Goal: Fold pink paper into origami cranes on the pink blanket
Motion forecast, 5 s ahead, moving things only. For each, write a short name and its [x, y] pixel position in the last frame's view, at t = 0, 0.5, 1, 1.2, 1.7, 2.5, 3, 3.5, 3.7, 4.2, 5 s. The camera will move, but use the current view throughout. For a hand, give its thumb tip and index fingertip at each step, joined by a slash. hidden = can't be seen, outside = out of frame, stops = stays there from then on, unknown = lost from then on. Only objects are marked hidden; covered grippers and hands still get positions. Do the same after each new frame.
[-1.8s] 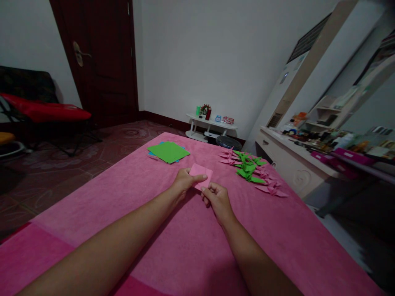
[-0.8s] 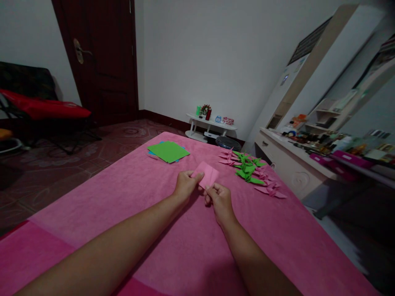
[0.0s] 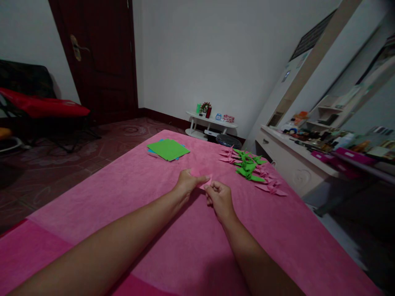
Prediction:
partly folded pink origami paper: [202, 177] [199, 177] [203, 174] [207, 170] [207, 167] [204, 174] [207, 167] [200, 174] [199, 173] [200, 174] [213, 171]
left hand: [210, 178]/[204, 176] [207, 171]/[200, 174] [202, 162]/[200, 172] [211, 179]/[207, 177] [214, 182]/[207, 182] [204, 168]/[200, 174] [213, 177]/[210, 180] [208, 174]/[203, 173] [206, 170]/[201, 172] [190, 158]/[198, 172] [211, 176]/[207, 182]
right hand: [205, 185]/[208, 193] [203, 186]/[208, 194] [205, 184]/[205, 193] [210, 181]/[208, 190] [210, 184]/[208, 192] [205, 190]/[206, 196] [209, 184]/[209, 190] [205, 188]/[205, 195] [203, 189]/[203, 195] [203, 188]/[204, 195] [216, 178]/[216, 188]

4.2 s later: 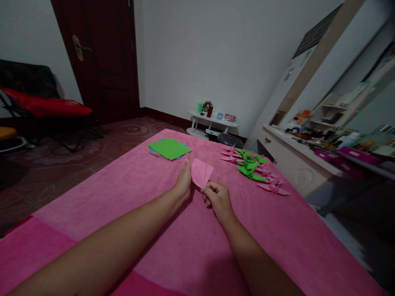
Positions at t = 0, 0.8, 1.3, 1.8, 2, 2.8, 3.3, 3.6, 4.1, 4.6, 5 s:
partly folded pink origami paper: [201, 173] [214, 170] [214, 170] [214, 172] [215, 172] [215, 176] stops
left hand: [191, 157]/[200, 171] [213, 175]/[209, 181] [211, 177]/[208, 181] [216, 182]/[210, 185] [215, 177]/[209, 182] [214, 183]/[208, 184] [214, 183]/[208, 184] [214, 183]/[208, 184] [214, 181]/[203, 181] stops
right hand: [205, 187]/[205, 194] [218, 177]/[217, 187] [216, 179]/[219, 190] [216, 178]/[215, 183] [219, 177]/[218, 184] [223, 179]/[225, 167] [225, 178]/[226, 170] [224, 177]/[225, 178] [221, 178]/[224, 172] [221, 178]/[226, 166] [225, 177]/[225, 168]

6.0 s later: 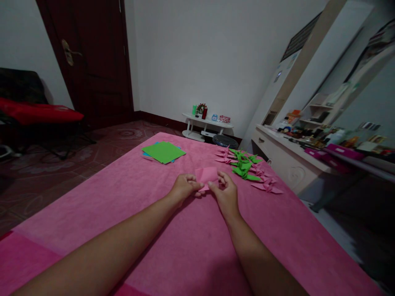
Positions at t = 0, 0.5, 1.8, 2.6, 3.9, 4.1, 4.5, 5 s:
partly folded pink origami paper: [207, 178] [203, 190] [202, 193] stops
left hand: [207, 186]/[196, 185] [197, 194]/[197, 177] unknown
right hand: [212, 182]/[215, 172] [207, 197]/[201, 186] [205, 202]/[205, 199] [209, 202]/[206, 200] [212, 202]/[208, 200] [213, 202]/[206, 200] [207, 204]/[203, 199] [207, 204]/[203, 199]

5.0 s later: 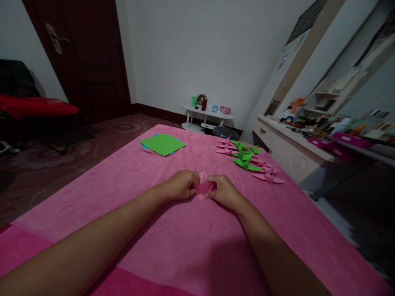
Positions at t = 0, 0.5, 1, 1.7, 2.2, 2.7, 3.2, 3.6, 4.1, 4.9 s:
partly folded pink origami paper: [204, 185] [203, 186] [203, 185] [204, 186] [203, 185] [203, 185] [202, 184] [203, 184] [204, 185] [202, 195]
right hand: [208, 195]/[204, 190] [210, 193]/[208, 191] [211, 192]/[199, 177] [214, 193]/[202, 178] [208, 193]/[202, 177] [208, 193]/[202, 180] [211, 192]/[204, 188] [209, 193]/[209, 195] [209, 194]/[204, 195] [207, 200]/[202, 204]

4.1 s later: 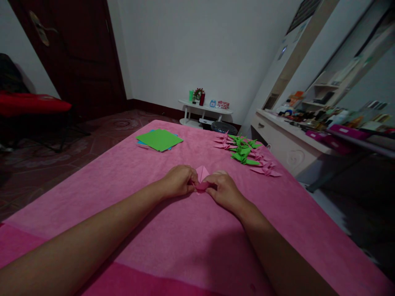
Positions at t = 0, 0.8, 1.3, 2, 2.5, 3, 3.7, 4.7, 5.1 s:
partly folded pink origami paper: [202, 179] [200, 189] [201, 186] [202, 184] [203, 179] [202, 177] [200, 184] [201, 186] [201, 187]
left hand: [195, 188]/[197, 188] [194, 194]/[196, 196] [194, 195]/[197, 195] [196, 193]/[198, 193] [197, 186]/[193, 188] [198, 186]/[192, 184] [194, 192]/[198, 195] [197, 197]/[195, 197] [198, 198]/[196, 198]
right hand: [207, 188]/[202, 189] [205, 194]/[200, 198] [204, 194]/[200, 195] [206, 192]/[201, 193] [204, 187]/[201, 182] [203, 184]/[205, 171] [207, 191]/[199, 195] [206, 185]/[211, 165] [208, 185]/[209, 165]

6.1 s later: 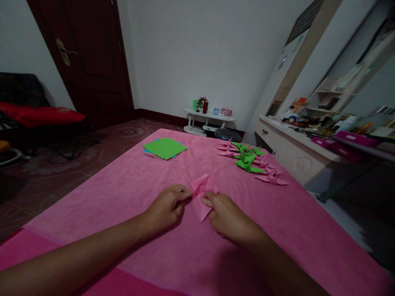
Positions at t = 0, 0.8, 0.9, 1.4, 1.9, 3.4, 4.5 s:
left hand: [181, 205]/[192, 206] [195, 194]/[195, 195] [196, 196]/[195, 194] [195, 199]/[195, 196] [196, 192]/[190, 199] [198, 193]/[195, 194] [197, 194]/[193, 195]

